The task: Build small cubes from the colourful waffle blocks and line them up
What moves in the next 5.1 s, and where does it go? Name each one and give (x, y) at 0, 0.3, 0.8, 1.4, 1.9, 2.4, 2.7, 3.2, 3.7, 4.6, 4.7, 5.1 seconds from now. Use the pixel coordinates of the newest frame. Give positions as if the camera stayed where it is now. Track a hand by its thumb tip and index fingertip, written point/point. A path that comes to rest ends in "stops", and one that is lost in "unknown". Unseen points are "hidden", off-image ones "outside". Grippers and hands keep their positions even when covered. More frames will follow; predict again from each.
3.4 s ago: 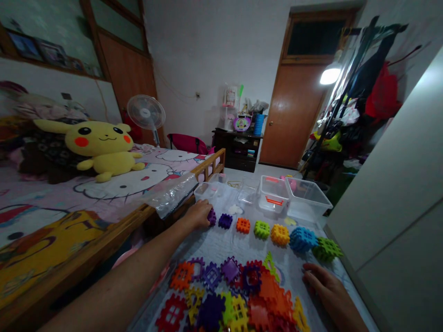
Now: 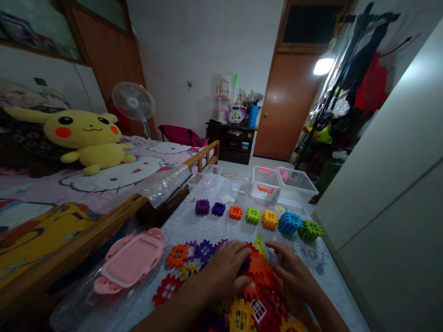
solid orange waffle tile: (260, 265) (256, 262) (268, 252) (271, 254) (272, 255) (277, 255) (269, 262) (271, 252) (278, 249) (279, 251) (281, 251) (279, 249)
left hand: (248, 281)/(254, 253) (237, 253)/(244, 254) (236, 253)/(239, 242) (237, 252)/(240, 256) (221, 245)/(226, 238) (213, 256)/(214, 247) (210, 254)/(213, 252) (204, 245)/(206, 247) (204, 247)/(206, 246) (201, 248)/(204, 249) stops
right hand: (272, 263)/(265, 247) (264, 276)/(256, 251) (270, 252)/(270, 262) (275, 252)/(272, 245) (281, 269)/(268, 245) (275, 261)/(272, 245) (271, 272)/(264, 251) (271, 261)/(268, 239) (279, 255)/(276, 237) (279, 257)/(279, 243) (280, 255)/(281, 243) (283, 255)/(278, 241)

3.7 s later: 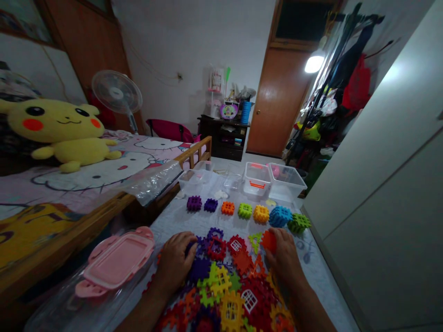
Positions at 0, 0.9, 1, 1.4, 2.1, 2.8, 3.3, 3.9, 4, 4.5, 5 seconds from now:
solid orange waffle tile: (269, 242) (270, 243) (272, 243) (269, 241) (285, 245) (272, 245) (268, 251) (286, 247) (285, 247) (277, 246) (230, 207)
right hand: (270, 247)/(267, 231) (270, 249)/(270, 236) (270, 247)/(271, 235) (274, 247)/(269, 234) (283, 247)/(283, 235) (269, 245)/(265, 238) (268, 258)/(266, 247) (285, 249)/(286, 240) (283, 250)/(284, 241) (275, 254)/(273, 239) (226, 216)/(230, 205)

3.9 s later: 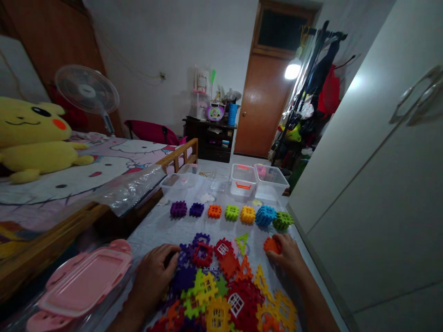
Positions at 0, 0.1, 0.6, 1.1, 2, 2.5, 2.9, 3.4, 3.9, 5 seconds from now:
solid orange waffle tile: (271, 245) (271, 245) (262, 245) (216, 211) stops
right hand: (271, 248)/(271, 239) (269, 249)/(270, 239) (261, 254)/(259, 239) (213, 220)/(216, 208) (224, 230)/(220, 220) (219, 257)/(220, 241) (225, 252)/(224, 245) (222, 254)/(220, 239) (229, 246)/(227, 229) (224, 250)/(221, 228)

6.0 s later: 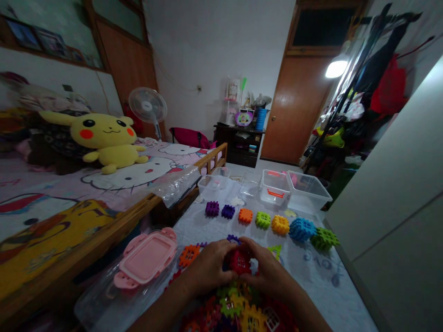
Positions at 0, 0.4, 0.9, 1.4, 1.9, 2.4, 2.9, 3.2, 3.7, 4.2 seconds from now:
red tile with white window: (239, 261) (211, 229) (202, 223) (194, 218) stops
red open-frame waffle tile: (235, 257) (235, 257) (235, 257) (235, 257) (235, 257) (235, 257) (239, 258) (240, 258) (228, 234) (228, 246)
red four-pane waffle tile: hidden hidden hidden hidden hidden hidden hidden hidden (237, 260) (246, 261)
left hand: (235, 278)/(242, 250) (207, 239)/(212, 225) unknown
right hand: (244, 278)/(240, 241) (254, 263)/(249, 234) (255, 260)/(249, 241) (255, 260)/(249, 244) (256, 262)/(249, 245) (256, 261)/(249, 246) (258, 267)/(247, 258) (248, 269)/(239, 250) (245, 268)/(237, 250) (255, 252)/(255, 266)

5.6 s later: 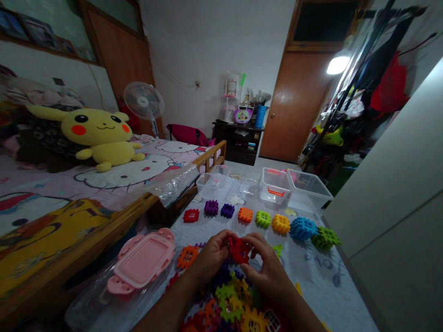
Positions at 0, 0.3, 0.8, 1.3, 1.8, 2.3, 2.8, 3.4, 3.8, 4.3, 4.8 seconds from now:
red open-frame waffle tile: (235, 247) (235, 254) (237, 253) (242, 252) (242, 249) (243, 257) (202, 215) (194, 214) (193, 213) (194, 213) (191, 214)
red four-pane waffle tile: (243, 251) (238, 255) (239, 254) (244, 253) (242, 250) (244, 258) (202, 216) (195, 215) (194, 214) (195, 214) (191, 215)
left hand: (239, 247)/(240, 242) (241, 257)/(246, 235) (238, 254)/(244, 234) (235, 258)/(243, 236) (238, 266)/(240, 237) (238, 270)/(248, 248) (198, 225)/(200, 216) (187, 224)/(193, 212) (188, 222)/(191, 214) (192, 221)/(197, 207) outside/(240, 299)
right hand: (246, 265)/(239, 244) (243, 270)/(235, 245) (241, 269)/(235, 243) (246, 265)/(239, 243) (244, 264)/(243, 237) (250, 270)/(242, 246) (254, 265)/(249, 237) (255, 264)/(247, 243) (256, 263)/(248, 244) (260, 257)/(251, 242) (269, 253)/(266, 258)

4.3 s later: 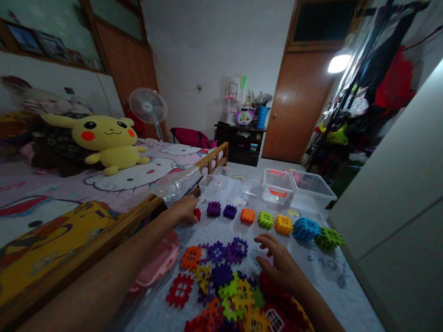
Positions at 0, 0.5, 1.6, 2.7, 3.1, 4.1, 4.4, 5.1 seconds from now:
solid dark blue waffle tile: (222, 276) (222, 276) hidden (221, 270) (221, 266) (216, 259) (218, 259) (217, 246)
red-orange waffle tile: hidden (274, 282) (282, 259) (297, 262) (313, 264) (325, 275) stops
left hand: (196, 222)/(200, 208) outside/(243, 299) (225, 301)/(235, 274) (218, 279)/(221, 267) (215, 271)/(220, 263) (205, 273)/(225, 251) (212, 270)/(227, 255) (221, 253)/(216, 240)
right hand: (262, 258)/(253, 243) (271, 253)/(269, 258) (284, 249)/(283, 265) (297, 267)/(292, 254) (314, 267)/(313, 262) (287, 267)/(279, 260) stops

